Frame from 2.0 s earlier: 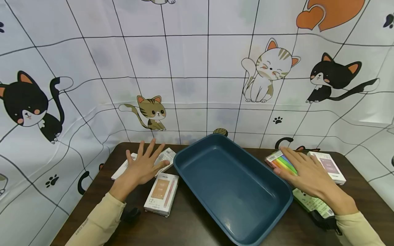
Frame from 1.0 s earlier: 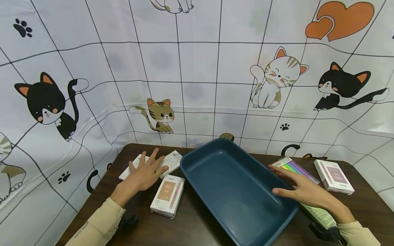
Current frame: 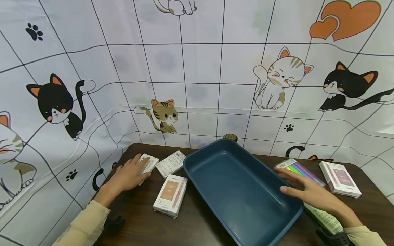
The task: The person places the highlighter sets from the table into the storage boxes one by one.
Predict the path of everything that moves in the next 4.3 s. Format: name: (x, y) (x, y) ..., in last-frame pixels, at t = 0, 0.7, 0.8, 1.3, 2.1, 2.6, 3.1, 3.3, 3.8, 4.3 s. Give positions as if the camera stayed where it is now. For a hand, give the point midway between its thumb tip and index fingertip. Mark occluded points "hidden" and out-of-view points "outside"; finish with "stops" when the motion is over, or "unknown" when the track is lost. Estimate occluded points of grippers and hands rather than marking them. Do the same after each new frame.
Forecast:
white highlighter box with printed text: (144, 167) (144, 167) (143, 169) (141, 169) (140, 165) (140, 163) (141, 156) (144, 156) (164, 157) (192, 161)
left hand: (148, 165) (137, 167) (135, 169) (134, 173) (130, 165) (130, 163) (130, 157) (132, 156) (151, 156) (179, 158)

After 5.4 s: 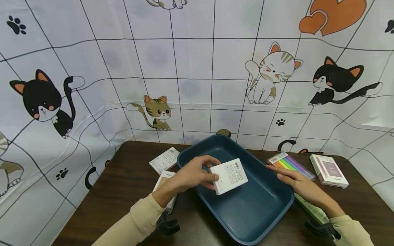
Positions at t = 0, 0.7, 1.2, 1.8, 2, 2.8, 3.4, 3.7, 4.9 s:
white highlighter box with printed text: (228, 176) (245, 194) (245, 198) stops
left hand: (217, 171) (236, 186) (235, 181) (228, 166) (226, 161) (193, 150) (177, 148) (167, 147) (155, 161)

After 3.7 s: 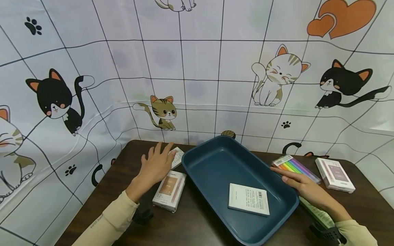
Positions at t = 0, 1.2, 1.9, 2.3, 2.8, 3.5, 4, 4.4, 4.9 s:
white highlighter box with barcode label: (175, 158) (175, 158) (168, 157) (168, 157) (169, 148) (192, 153) (206, 156) (218, 161) (221, 166)
left hand: (172, 147) (160, 160) (158, 159) (158, 154) (158, 146) (180, 150) (194, 151) (205, 154) (211, 159)

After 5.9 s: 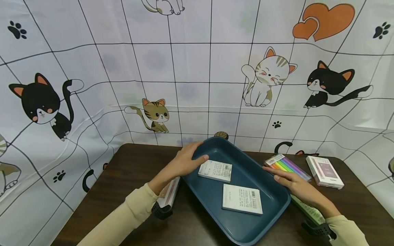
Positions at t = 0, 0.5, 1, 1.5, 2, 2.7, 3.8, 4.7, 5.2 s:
highlighter box with orange panel: (169, 194) (169, 194) (169, 194) (169, 194) (169, 194) (169, 194) (163, 193) (159, 198) (159, 202)
left hand: (202, 149) (198, 151) (189, 151) (175, 151) (168, 163) (165, 181) (163, 182) (159, 187) (160, 189)

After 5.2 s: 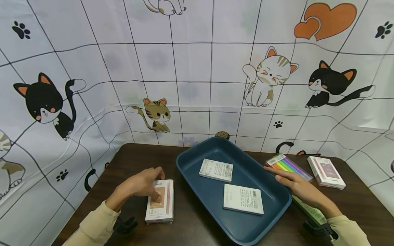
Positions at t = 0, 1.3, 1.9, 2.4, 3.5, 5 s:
highlighter box with orange panel: (160, 201) (162, 201) (179, 202) (208, 186) (234, 205) (231, 204)
left hand: (161, 189) (159, 184) (175, 182) (199, 170) (224, 189) (192, 157)

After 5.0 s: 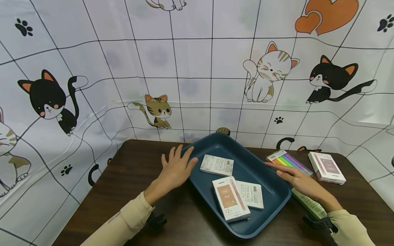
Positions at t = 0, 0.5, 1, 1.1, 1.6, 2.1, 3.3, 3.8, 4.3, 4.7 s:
left hand: (193, 153) (189, 152) (188, 152) (188, 152) (185, 150) stops
right hand: (269, 165) (279, 161) (283, 161) (284, 161) (285, 162) (289, 163) (312, 164) (325, 163) stops

